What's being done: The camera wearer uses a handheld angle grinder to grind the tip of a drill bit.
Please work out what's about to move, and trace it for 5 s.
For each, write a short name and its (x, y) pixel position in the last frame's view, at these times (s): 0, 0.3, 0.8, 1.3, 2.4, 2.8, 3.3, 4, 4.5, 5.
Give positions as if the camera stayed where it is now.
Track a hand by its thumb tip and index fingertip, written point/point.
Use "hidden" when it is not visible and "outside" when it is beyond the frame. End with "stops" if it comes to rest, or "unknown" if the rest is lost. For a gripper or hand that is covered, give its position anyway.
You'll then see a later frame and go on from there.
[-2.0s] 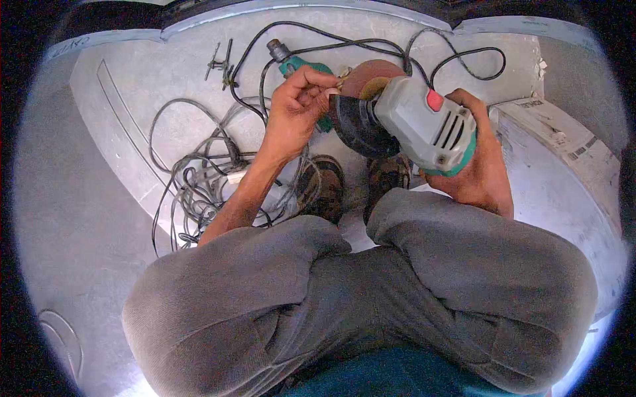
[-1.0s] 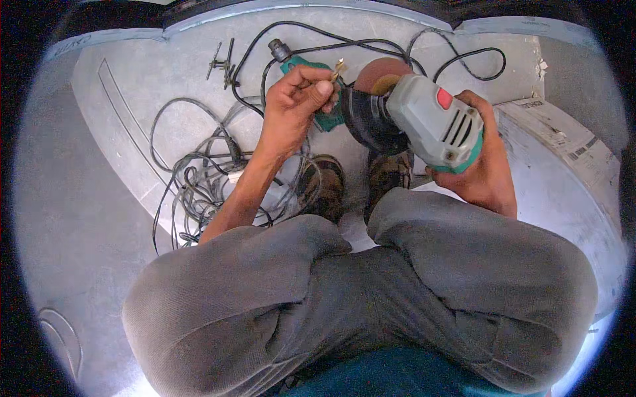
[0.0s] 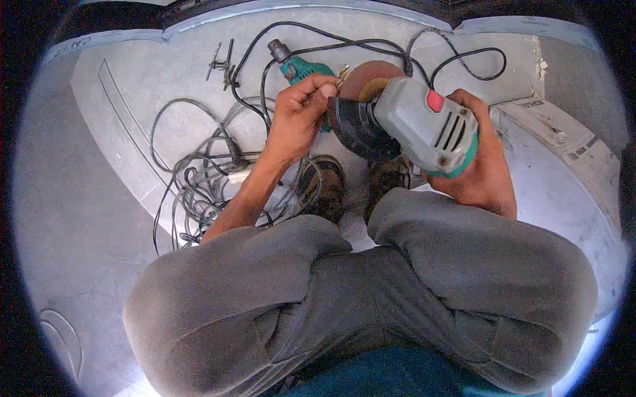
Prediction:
small gold drill bit: (341, 77) (340, 82) (341, 81) (342, 79) (342, 78) (342, 77) (341, 83) (324, 68) (325, 71) (324, 74)
left hand: (331, 87)/(340, 85) (333, 89)/(342, 88) (336, 95)/(344, 94) (334, 87)/(340, 92) (336, 95)/(345, 94) (332, 86)/(339, 88) (335, 91)/(342, 93) (317, 79)/(319, 75) (321, 84)/(318, 75) (322, 87)/(314, 75)

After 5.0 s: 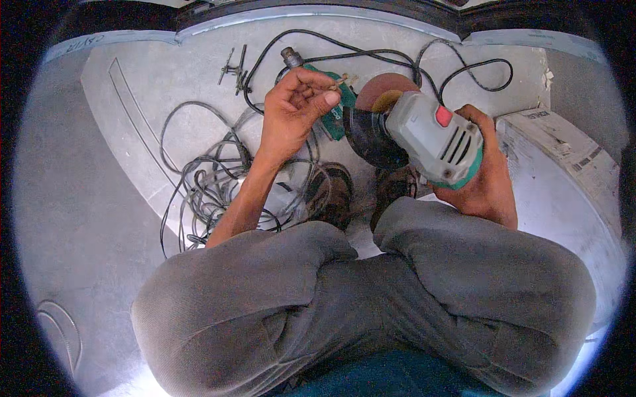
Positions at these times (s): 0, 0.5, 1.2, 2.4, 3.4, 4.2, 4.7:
left hand: (335, 96)/(328, 84) (335, 96)/(334, 82) (335, 94)/(341, 86) (342, 101)/(343, 89) stops

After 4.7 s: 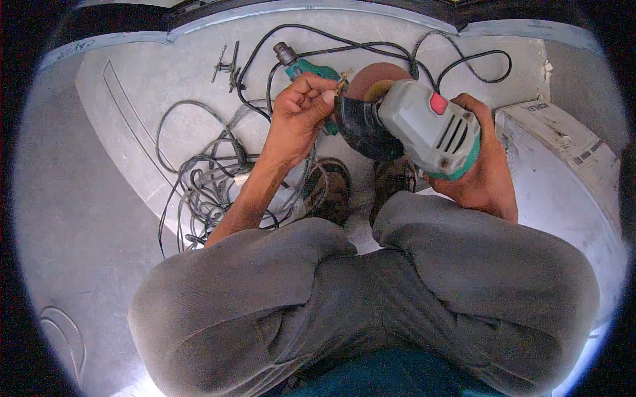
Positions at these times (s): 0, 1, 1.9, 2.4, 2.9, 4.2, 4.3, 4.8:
left hand: (331, 93)/(335, 86) (338, 95)/(345, 92) (338, 92)/(344, 90) (341, 96)/(346, 92) (340, 101)/(345, 96) (335, 99)/(335, 87) stops

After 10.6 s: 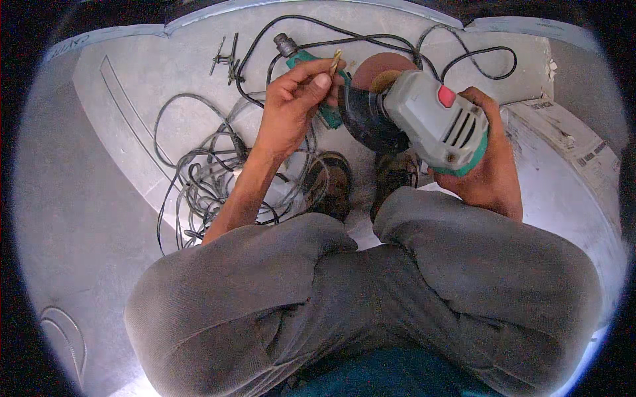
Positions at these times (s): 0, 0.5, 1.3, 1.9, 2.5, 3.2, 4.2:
gray and teal angle grinder: (424, 115) (421, 114) (417, 115) (411, 115) (419, 115) stops
small gold drill bit: (335, 65) (342, 72) (345, 75) (339, 76) (349, 75) (345, 77) (330, 72)
left hand: (328, 78)/(337, 66) (335, 90)/(338, 76) (335, 93)/(340, 83) (336, 95)/(339, 83) (337, 94)/(343, 82) (337, 95)/(341, 82) (327, 86)/(329, 75)

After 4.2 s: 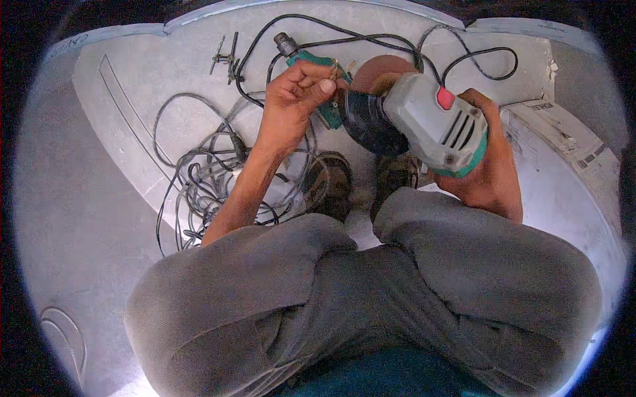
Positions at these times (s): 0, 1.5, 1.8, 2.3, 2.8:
small gold drill bit: (334, 70) (342, 71) (343, 73) (349, 75) (350, 75)
left hand: (331, 85)/(333, 74) (334, 83)/(341, 75) (336, 85)/(343, 76) (339, 87)/(345, 78) (339, 88)/(346, 81)

